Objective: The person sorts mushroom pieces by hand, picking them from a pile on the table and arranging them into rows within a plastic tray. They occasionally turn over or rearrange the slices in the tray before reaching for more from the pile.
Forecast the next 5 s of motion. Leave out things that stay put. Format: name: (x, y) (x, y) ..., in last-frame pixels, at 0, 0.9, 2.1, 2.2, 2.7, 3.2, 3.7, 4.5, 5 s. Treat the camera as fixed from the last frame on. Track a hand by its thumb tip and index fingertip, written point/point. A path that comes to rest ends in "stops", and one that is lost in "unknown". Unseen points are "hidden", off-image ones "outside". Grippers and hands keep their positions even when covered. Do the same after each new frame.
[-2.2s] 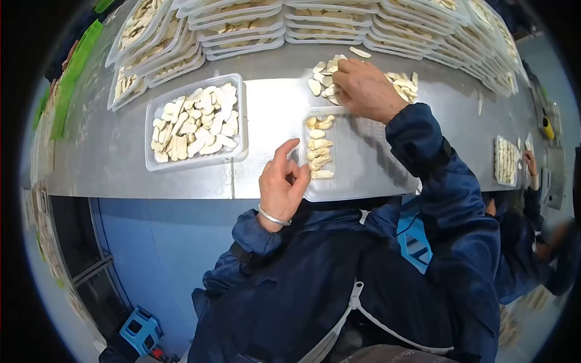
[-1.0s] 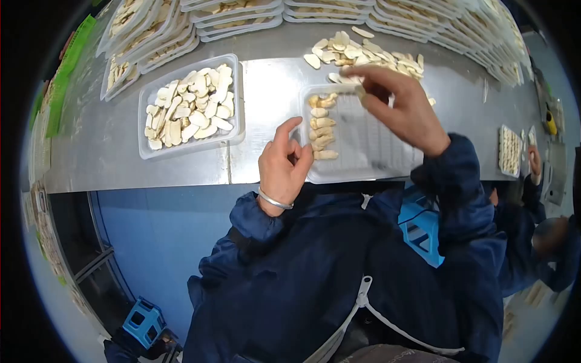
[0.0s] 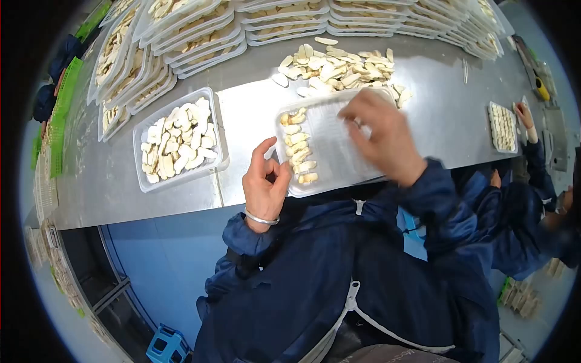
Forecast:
small cream mushroom piece: hidden hidden hidden hidden hidden (302, 117) (307, 134) (299, 176) (264, 164)
left hand: (285, 165)/(274, 140) (265, 180)/(253, 154) (271, 176)/(261, 152) (273, 176)/(262, 153) (270, 176)/(259, 152) (271, 175)/(259, 152) (271, 175)/(260, 152) (293, 187)/(289, 176) (261, 173)/(260, 161)
right hand: (353, 123)/(347, 116) (314, 70)/(312, 66) (304, 125)/(299, 115) (303, 118)/(298, 108) (300, 68)/(296, 63) (309, 115)/(306, 113) (317, 131)/(318, 129) (307, 170)/(305, 167) (342, 145)/(337, 136)

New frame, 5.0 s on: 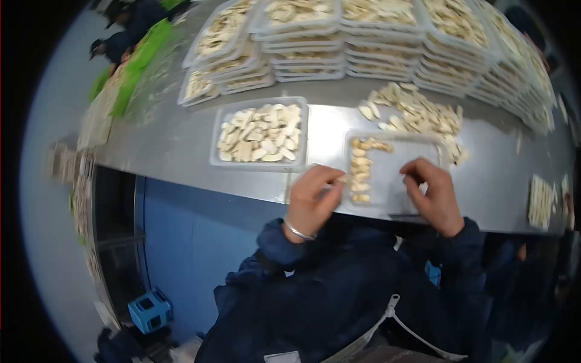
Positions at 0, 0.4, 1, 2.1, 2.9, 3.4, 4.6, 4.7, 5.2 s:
small cream mushroom piece: (341, 179) (375, 157) (376, 152) (374, 158) stops
tiny pale mushroom fragment: hidden hidden hidden (480, 193) hidden hidden (492, 207) (489, 204) hidden
tapered tan mushroom piece: hidden hidden hidden hidden hidden (387, 139) (389, 161) stops
left hand: (339, 185)/(340, 175) (373, 161)/(373, 153) (380, 158)/(381, 151) (364, 118)/(368, 111) (392, 103)/(394, 91) (385, 141)/(390, 133) (344, 170)/(349, 163) (327, 177)/(330, 170) (347, 200)/(358, 188)
right hand: (408, 182)/(406, 174) (445, 192)/(444, 188) (453, 196)/(452, 193) (484, 192)/(481, 186) (490, 204)/(487, 203) (488, 203)/(484, 201) (497, 207)/(492, 189) (493, 204)/(488, 187) (445, 194)/(433, 185)

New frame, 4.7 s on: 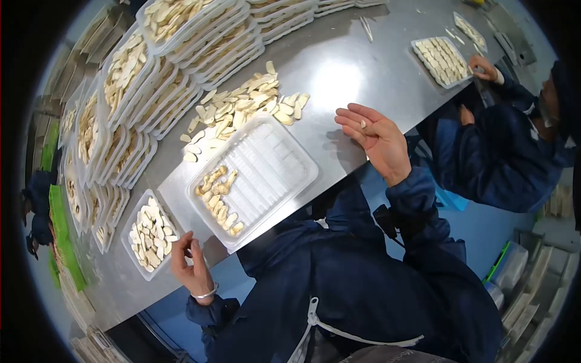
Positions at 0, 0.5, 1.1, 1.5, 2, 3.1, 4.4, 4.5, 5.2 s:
left hand: (195, 241)/(193, 234) (214, 250)/(214, 234) (149, 271)/(145, 261) (150, 260)/(138, 247) (215, 227)/(194, 214) (215, 229)/(198, 216) (212, 242)/(196, 226) stops
right hand: (365, 120)/(349, 108) (265, 187)/(243, 193) (281, 161)/(262, 157) (304, 117)/(294, 114) (241, 95)/(239, 94) (237, 201)/(232, 199) (224, 95)/(215, 91) (214, 109)/(206, 105) (215, 117)/(210, 112)

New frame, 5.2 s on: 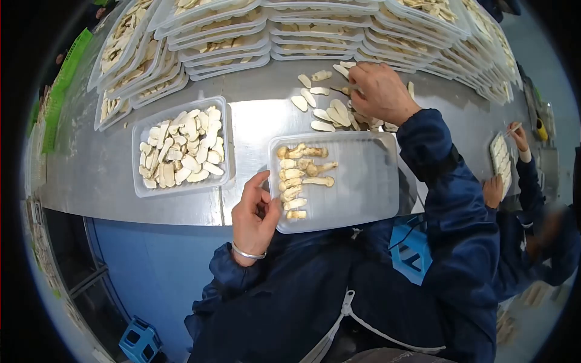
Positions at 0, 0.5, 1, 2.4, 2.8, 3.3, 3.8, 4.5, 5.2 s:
small capped mushroom slice: hidden (342, 88) (322, 188) stops
right hand: (358, 91)/(356, 83) (354, 89)/(355, 84) (343, 197)/(339, 190) (334, 87)/(333, 77) (339, 85)/(342, 78) (341, 79)/(343, 75) (342, 205)/(341, 200) (348, 200)/(346, 194) (339, 212)/(341, 196)

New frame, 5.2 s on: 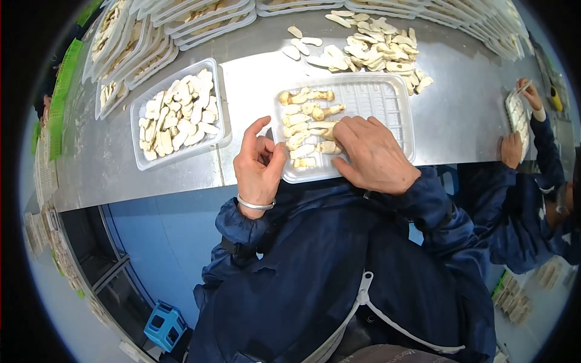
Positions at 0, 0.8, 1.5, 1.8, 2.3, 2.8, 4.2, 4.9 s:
narrow cream mushroom slice: hidden (315, 26) (317, 38) (307, 41) (335, 159) (328, 161) stops
right hand: (343, 159)/(342, 141) (435, 113)/(438, 110) (433, 131)/(436, 130) stops

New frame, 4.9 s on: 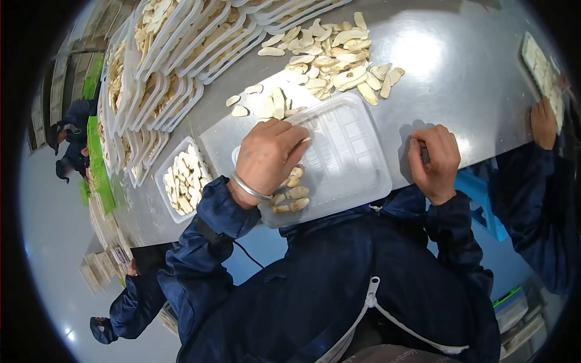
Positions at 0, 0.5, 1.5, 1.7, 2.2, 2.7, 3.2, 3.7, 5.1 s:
oblong beige mushroom slice: (304, 140) (303, 140) (315, 151) (324, 147) (356, 104) (347, 106) stops
stubby pale mushroom piece: hidden hidden (248, 171) (244, 176) (243, 177) (278, 192) (319, 209) hidden (320, 137)
left hand: (302, 146)/(304, 137) (301, 143)/(303, 134) (241, 179)/(243, 167) (236, 193)/(235, 182) (238, 195)/(241, 185) (269, 199)/(271, 191) (309, 217)/(302, 210) (240, 195)/(225, 180) (246, 194)/(233, 177)
right hand: (417, 143)/(418, 141) (416, 141)/(418, 140) (313, 159)/(300, 153) (311, 153)/(301, 145) (349, 120)/(343, 112) (348, 113)/(343, 107) (322, 219)/(319, 213) (359, 129)/(351, 122) (340, 122)/(334, 110)

